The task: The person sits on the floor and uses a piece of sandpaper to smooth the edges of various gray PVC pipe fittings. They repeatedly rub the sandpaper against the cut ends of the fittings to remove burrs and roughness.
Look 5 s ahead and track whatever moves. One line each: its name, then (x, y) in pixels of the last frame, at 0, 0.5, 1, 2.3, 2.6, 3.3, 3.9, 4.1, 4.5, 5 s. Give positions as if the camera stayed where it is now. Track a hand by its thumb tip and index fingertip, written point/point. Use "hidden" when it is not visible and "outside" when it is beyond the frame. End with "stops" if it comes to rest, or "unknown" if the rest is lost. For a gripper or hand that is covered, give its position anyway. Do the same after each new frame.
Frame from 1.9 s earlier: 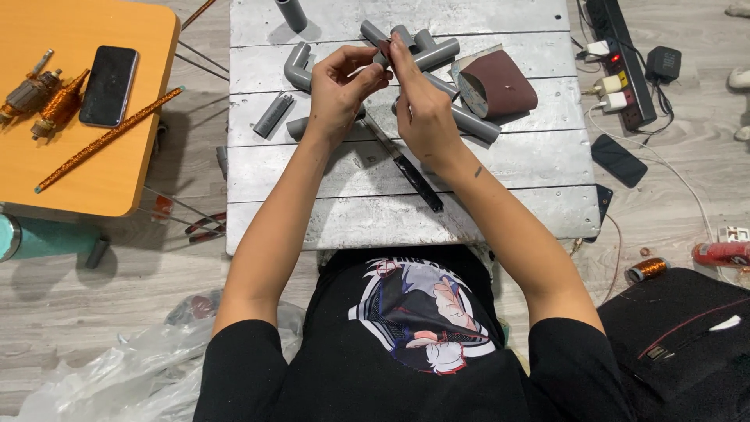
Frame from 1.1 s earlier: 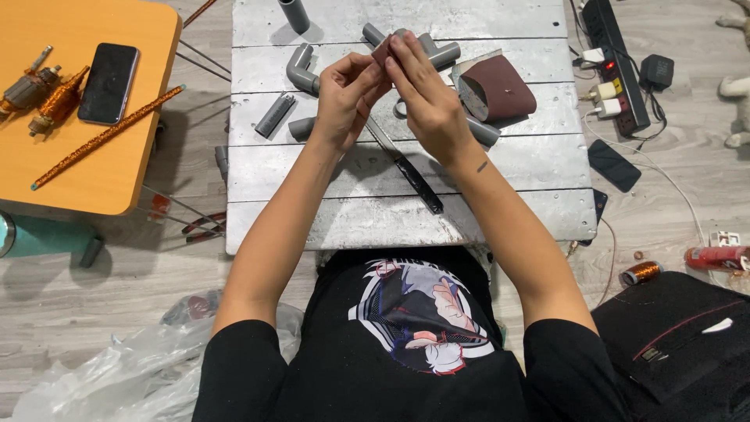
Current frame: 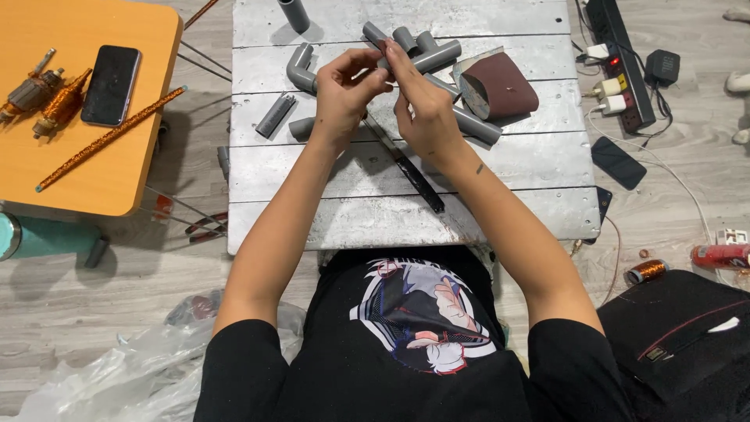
short gray PVC pipe ring: (383, 64) (376, 56) (380, 56) (374, 47) (387, 55) (341, 36) (375, 57) (347, 36) (375, 25) (381, 51)
small folded piece of maroon sandpaper: (384, 48) (377, 54) (393, 45) (431, 25) (431, 24) (483, 52) (468, 27) (464, 21) (394, 12) (381, 38)
left hand: (386, 73)/(383, 57) (376, 63)/(376, 50) (374, 65)/(378, 49) (364, 58)/(360, 39) (372, 66)/(374, 42) (333, 33)/(355, 32) (361, 47)/(387, 45) (334, 36)/(360, 25) (374, 36)/(373, 13) (383, 60)/(378, 42)
right hand: (407, 88)/(391, 50) (412, 97)/(386, 59) (422, 85)/(405, 46) (446, 64)/(429, 31) (453, 60)/(439, 28) (476, 75)/(470, 66) (405, 138)/(387, 146) (482, 32)/(469, 17) (406, 46)/(406, 1) (391, 73)/(385, 34)

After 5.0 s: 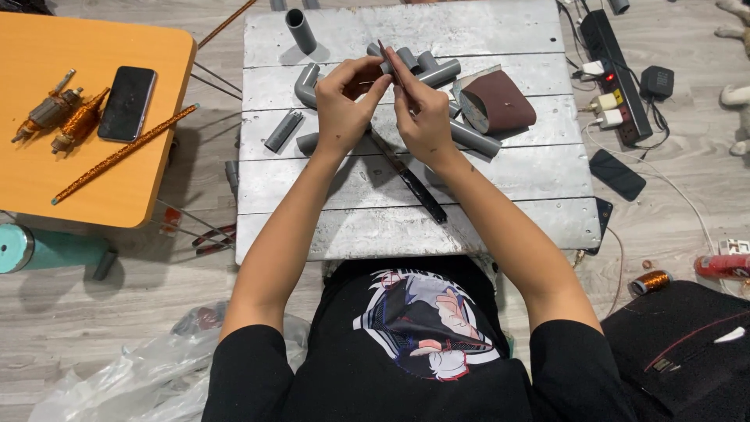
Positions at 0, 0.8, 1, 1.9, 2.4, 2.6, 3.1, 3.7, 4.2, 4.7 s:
short gray PVC pipe ring: (386, 68) (385, 68) (370, 57) (381, 69) (384, 73) (377, 68) (386, 78) (369, 63) (389, 81) (381, 74)
small folded piece of maroon sandpaper: (386, 56) (406, 58) (399, 49) (388, 66) (386, 66) (381, 63) (387, 66) (373, 60) (387, 62) (384, 59)
left hand: (388, 77)/(383, 60) (385, 78)/(385, 59) (368, 66)/(367, 45) (384, 79)/(381, 59) (383, 81)/(380, 62) (379, 78)/(377, 61) (387, 84)/(383, 64) (374, 76)/(368, 55) (393, 88)/(386, 68) (389, 84)/(383, 64)
right hand: (396, 89)/(390, 53) (413, 80)/(407, 39) (414, 79)/(412, 41) (387, 89)/(389, 69) (383, 98)/(385, 50) (387, 97)/(385, 52) (393, 98)/(386, 48) (389, 99)/(378, 52) (398, 93)/(388, 48) (399, 91)/(386, 48)

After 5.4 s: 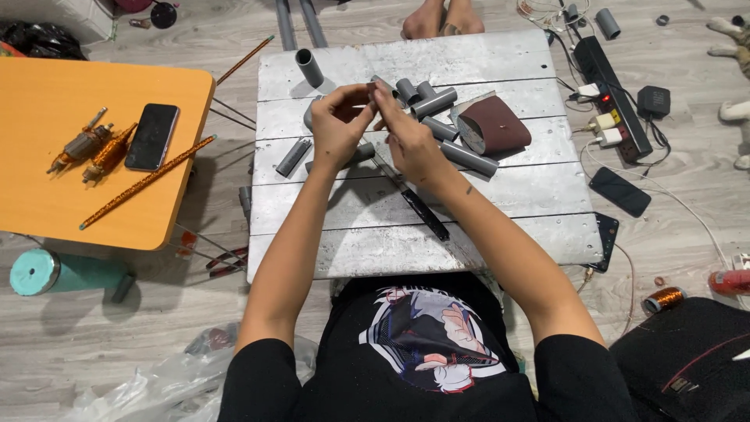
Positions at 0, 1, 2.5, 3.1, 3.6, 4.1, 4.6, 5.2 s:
short gray PVC pipe ring: (371, 96) hidden (245, 233) (277, 170) (376, 135) (386, 162) (380, 155) (377, 154)
small folded piece of maroon sandpaper: (371, 89) (373, 92) (604, 189) (532, 120) (382, 134) (383, 146) stops
low white plank table: (414, 143) (414, 143) (400, 177) stops
left hand: (379, 107)/(376, 89) (376, 106)/(378, 91) (247, 242)/(242, 223) (285, 183)/(278, 162) (381, 143)/(375, 128) (388, 165)/(385, 153) (386, 161)/(382, 146) (378, 157)/(378, 145)
right hand: (394, 124)/(379, 89) (403, 123)/(382, 96) (607, 200)/(592, 189) (537, 144)/(529, 112) (396, 161)/(387, 129) (392, 178)/(379, 139) (395, 178)/(383, 137) (391, 166)/(384, 142)

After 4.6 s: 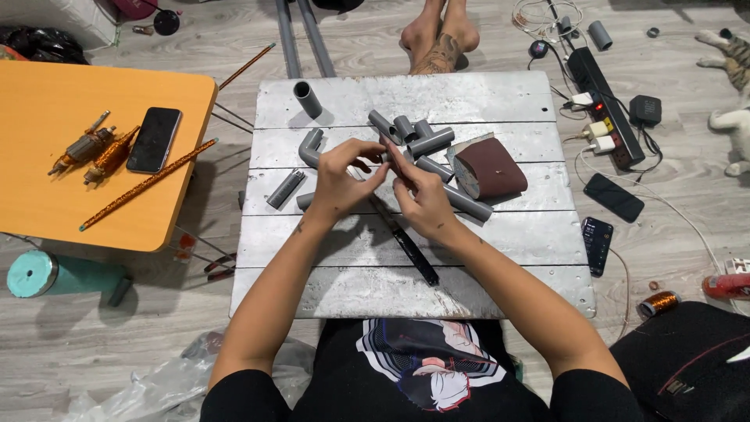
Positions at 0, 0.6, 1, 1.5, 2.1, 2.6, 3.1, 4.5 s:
short gray PVC pipe ring: (386, 157) (382, 156) (387, 158) (386, 156) (392, 160) (378, 147) (354, 140) (391, 157)
small folded piece of maroon sandpaper: (388, 149) (386, 152) (398, 158) (396, 162) (396, 157) (389, 155) (404, 151) (402, 153)
left hand: (391, 163)/(387, 149) (383, 160)/(384, 148) (386, 163)/(391, 152) (384, 160)/(389, 149) (390, 164)/(393, 153) (378, 153)/(379, 141) (355, 145)/(353, 125) (392, 165)/(386, 143)
right hand: (400, 180)/(389, 140) (396, 168)/(389, 145) (400, 170)/(392, 148) (398, 181)/(390, 146) (398, 183)/(390, 142) (399, 183)/(392, 140) (421, 156)/(405, 147) (396, 173)/(400, 142)

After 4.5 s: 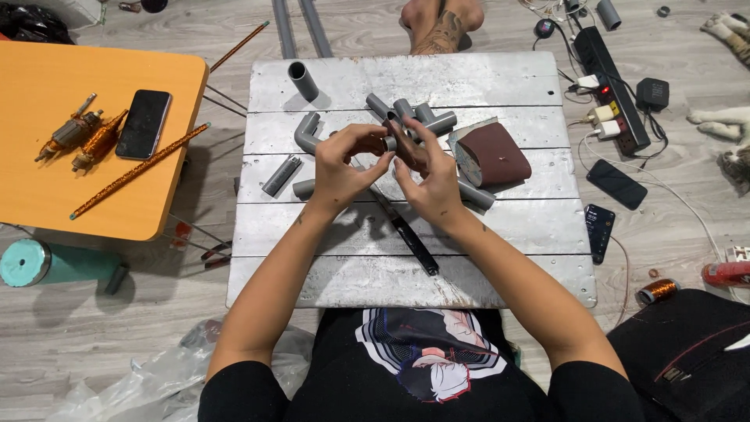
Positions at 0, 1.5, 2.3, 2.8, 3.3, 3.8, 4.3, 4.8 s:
short gray PVC pipe ring: (390, 143) (390, 143) (384, 137) (391, 139) (375, 131) hidden hidden hidden
small folded piece of maroon sandpaper: (402, 138) (390, 130) (391, 135) (407, 123) (380, 127) (377, 128) (368, 136) (367, 137)
left hand: (392, 151)/(385, 127) (389, 146)/(386, 129) (386, 142)/(385, 126) (396, 146)/(394, 127) (376, 131)/(378, 117) (382, 137)/(384, 122) (384, 143)/(387, 128) (386, 150)/(387, 141)
right hand: (395, 160)/(400, 126) (399, 164)/(393, 126) (402, 163)/(390, 122) (417, 148)/(406, 108) (402, 158)/(386, 128) (389, 158)/(378, 133) (393, 165)/(375, 141) (394, 163)/(373, 139)

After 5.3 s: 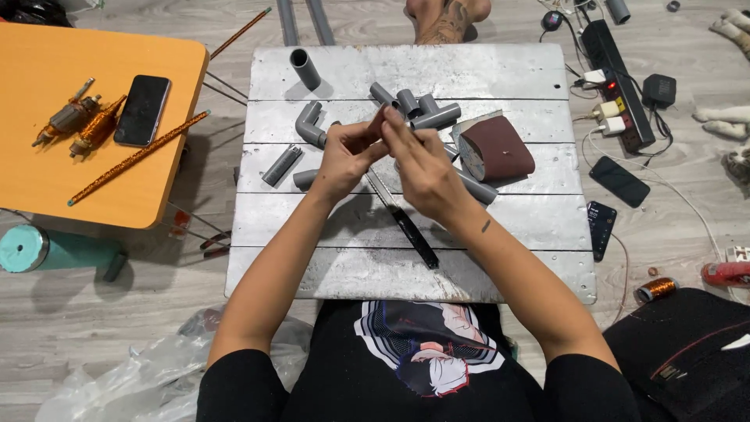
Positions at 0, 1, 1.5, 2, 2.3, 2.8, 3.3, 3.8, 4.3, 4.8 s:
short gray PVC pipe ring: hidden hidden hidden hidden hidden (377, 126) (379, 129) (382, 127) (386, 183) (416, 124)
small folded piece of maroon sandpaper: (379, 122) (382, 124) (380, 124) (374, 128) (372, 127) (396, 104) (400, 110) (392, 109) (441, 95) (429, 102)
left hand: (395, 144)/(397, 131) (393, 138)/(396, 129) (397, 147)/(399, 133) (397, 135)/(400, 119) (399, 141)/(401, 126) (378, 131)/(380, 111) (380, 137)/(381, 116) (384, 134)/(383, 114) (389, 201)/(388, 172) (417, 140)/(419, 115)
right hand: (403, 155)/(382, 129) (403, 148)/(385, 124) (404, 153)/(385, 129) (406, 155)/(384, 133) (398, 155)/(376, 133) (417, 144)/(398, 115) (422, 147)/(407, 119) (415, 146)/(399, 122) (456, 113)/(450, 87) (438, 128)/(435, 92)

